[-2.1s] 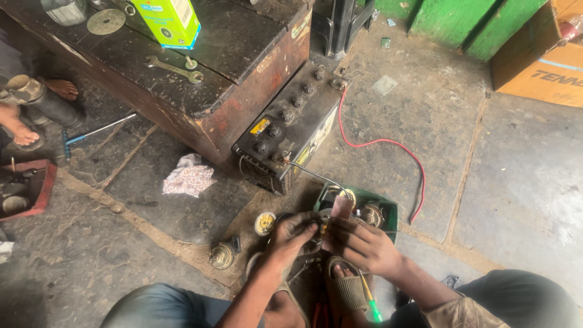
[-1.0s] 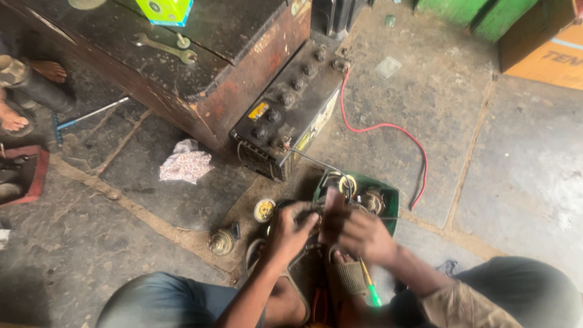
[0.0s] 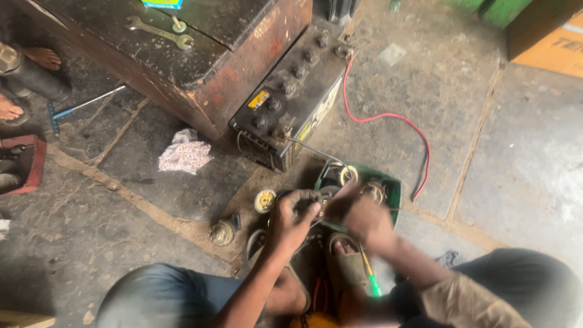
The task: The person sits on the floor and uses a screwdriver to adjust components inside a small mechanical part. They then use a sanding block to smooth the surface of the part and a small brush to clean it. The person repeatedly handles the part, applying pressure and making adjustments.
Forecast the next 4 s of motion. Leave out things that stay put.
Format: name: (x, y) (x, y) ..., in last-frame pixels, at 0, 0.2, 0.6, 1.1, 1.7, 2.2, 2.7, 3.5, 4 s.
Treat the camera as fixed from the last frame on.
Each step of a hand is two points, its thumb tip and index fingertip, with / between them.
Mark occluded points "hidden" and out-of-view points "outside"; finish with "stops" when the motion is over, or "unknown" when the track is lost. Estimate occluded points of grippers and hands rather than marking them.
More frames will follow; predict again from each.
pink sanding block: (343, 198) (344, 201) (348, 186) (351, 197) (348, 198) (351, 198) (351, 199) (359, 192) (350, 195)
right hand: (348, 223)/(342, 214) (348, 226)/(347, 222) (360, 202)/(348, 191) (352, 221)/(343, 209) (350, 213)/(338, 211) (347, 220)/(337, 214) (347, 224)/(347, 223) (355, 219)/(348, 209) (347, 234)/(340, 225)

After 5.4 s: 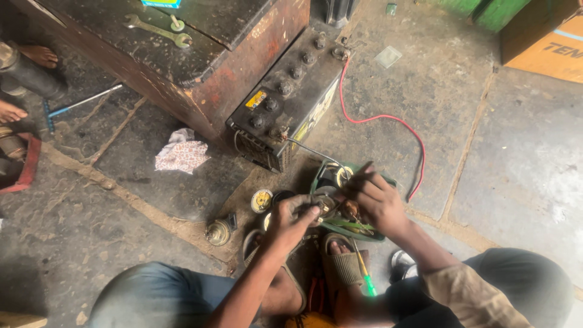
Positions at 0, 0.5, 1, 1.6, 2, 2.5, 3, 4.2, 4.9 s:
pink sanding block: (358, 178) (348, 189) (350, 191) (367, 231) (376, 254) stops
round metal horn housing with yellow interior: (261, 200) (261, 200) (261, 200) (261, 200) (261, 200) hidden hidden (326, 208) (325, 208)
small metal contact piece: (322, 208) (321, 210) (323, 207) (283, 183) (273, 179) (262, 173) (265, 170) (305, 204) (307, 207)
left hand: (318, 210)/(319, 202) (319, 211)/(321, 204) (318, 208)/(317, 199) (277, 183)/(277, 177) (318, 298)/(327, 287) (253, 173)/(256, 165) (264, 176)/(262, 162) (302, 213)/(305, 200) (303, 206)/(303, 207)
right hand: (348, 207)/(336, 199) (349, 214)/(338, 206) (351, 222)/(339, 213) (363, 273)/(356, 263) (333, 236)/(329, 229) (259, 212)/(265, 185) (266, 205)/(266, 192) (334, 220)/(333, 210) (331, 223)/(331, 211)

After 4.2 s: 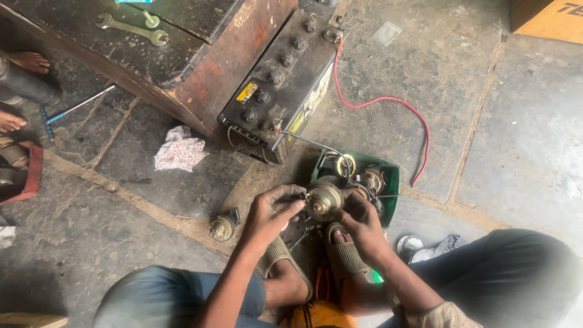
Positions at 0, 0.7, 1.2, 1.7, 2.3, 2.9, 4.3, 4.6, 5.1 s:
round metal horn housing with yellow interior: (323, 201) (322, 201) (320, 202) (319, 210) (316, 205) (316, 203) (330, 193) (298, 196) (301, 210)
small metal contact piece: (303, 197) (306, 199) (303, 196) (304, 199) (316, 197) (317, 194) hidden (315, 194) (317, 193)
left hand: (301, 205)/(304, 193) (302, 199)/(302, 199) (297, 197)/(297, 205) (300, 196)/(297, 196) (312, 205)/(302, 188) (308, 199)/(303, 181) (322, 211)/(307, 184) (302, 204)/(285, 187) (311, 211)/(291, 197)
right hand: (335, 211)/(333, 200) (332, 214)/(331, 202) (329, 215)/(329, 202) (326, 212)/(329, 193) (325, 201)/(330, 180) (323, 199)/(322, 183) (337, 200)/(334, 191) (312, 195)/(311, 183) (315, 197)/(314, 191)

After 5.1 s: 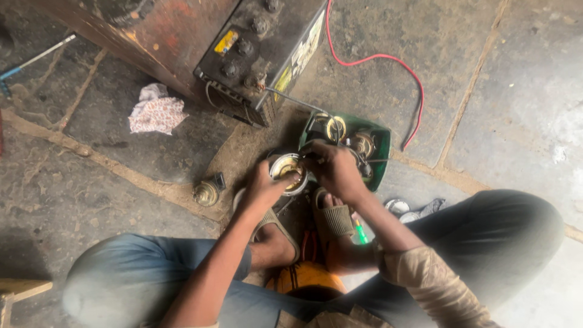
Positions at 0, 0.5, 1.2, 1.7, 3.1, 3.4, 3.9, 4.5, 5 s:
pink sanding block: (372, 204) (372, 204) (372, 204) (372, 204) hidden hidden hidden (278, 50) (275, 50)
round metal horn housing with yellow interior: (288, 174) (252, 147) (271, 167) (267, 170) (269, 174) (280, 173) (292, 154) (279, 104) (280, 122)
small metal contact piece: (305, 157) hidden hidden hidden hidden hidden hidden (283, 82) (286, 83)
left hand: (299, 175)/(279, 162) (261, 147)/(256, 141) (276, 171)/(272, 154) (269, 172)/(264, 160) (270, 171)/(265, 156) (281, 171)/(274, 157) (295, 155)/(294, 143) (283, 107)/(276, 77) (282, 118)/(284, 65)
right hand: (303, 161)/(302, 155) (322, 161)/(321, 159) (334, 180)/(334, 183) (333, 188)/(332, 181) (356, 187)/(361, 183) (378, 191)/(389, 201) (393, 116)/(395, 113) (286, 75)/(284, 70) (286, 68)/(284, 58)

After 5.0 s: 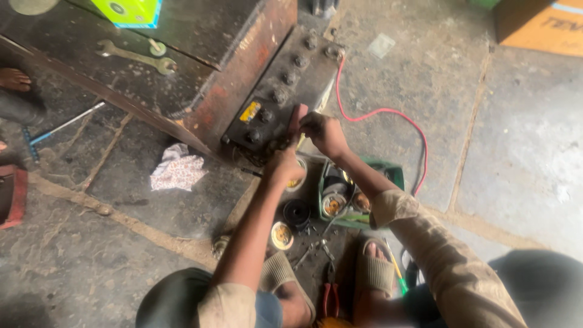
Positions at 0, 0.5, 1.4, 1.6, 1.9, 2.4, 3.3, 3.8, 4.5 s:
round metal horn housing with yellow interior: (294, 175) (300, 169) (301, 165) (302, 165) (304, 165) (305, 165) hidden hidden hidden
small metal contact piece: (300, 139) (294, 141) (295, 140) (293, 141) (291, 144) stops
left hand: (297, 171)/(297, 123) (302, 172)/(295, 128) (301, 168)/(296, 133) (301, 170)/(297, 132) (305, 169)/(298, 134) (306, 174)/(297, 134) (308, 170)/(297, 131) (309, 176)/(302, 157) (312, 172)/(303, 152)
right hand: (301, 128)/(298, 119) (294, 125)/(293, 119) (296, 129)/(290, 124) (296, 128)/(291, 122) (296, 132)/(290, 124) (294, 120)/(296, 111) (290, 121)/(291, 110) (291, 110)/(302, 102) (294, 119)/(299, 109)

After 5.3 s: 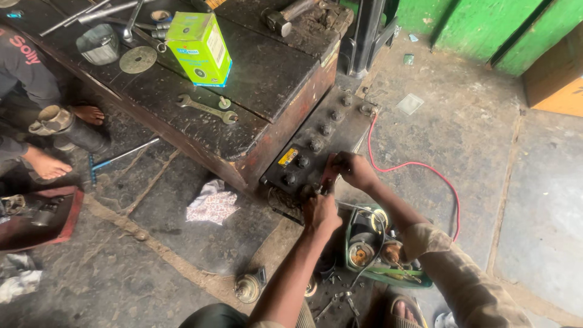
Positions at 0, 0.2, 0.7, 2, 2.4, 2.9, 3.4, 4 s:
round metal horn housing with yellow interior: hidden hidden hidden hidden (331, 211) (321, 218) (335, 264) (338, 271)
small metal contact piece: (322, 190) (323, 190) (321, 191) (320, 191) (320, 191) (361, 196) (368, 258) (355, 265)
left hand: (335, 219)/(329, 179) (335, 220)/(328, 182) (333, 218)/(328, 188) (336, 218)/(331, 197) (334, 221)/(326, 194) (324, 218)/(322, 180) (342, 267)/(339, 239) (348, 277)/(344, 261)
right hand: (329, 165)/(328, 158) (327, 168)/(327, 166) (329, 170)/(328, 165) (326, 168)/(326, 163) (320, 176)/(327, 164) (356, 193)/(352, 188) (366, 260)/(367, 253) (362, 277)/(361, 266)

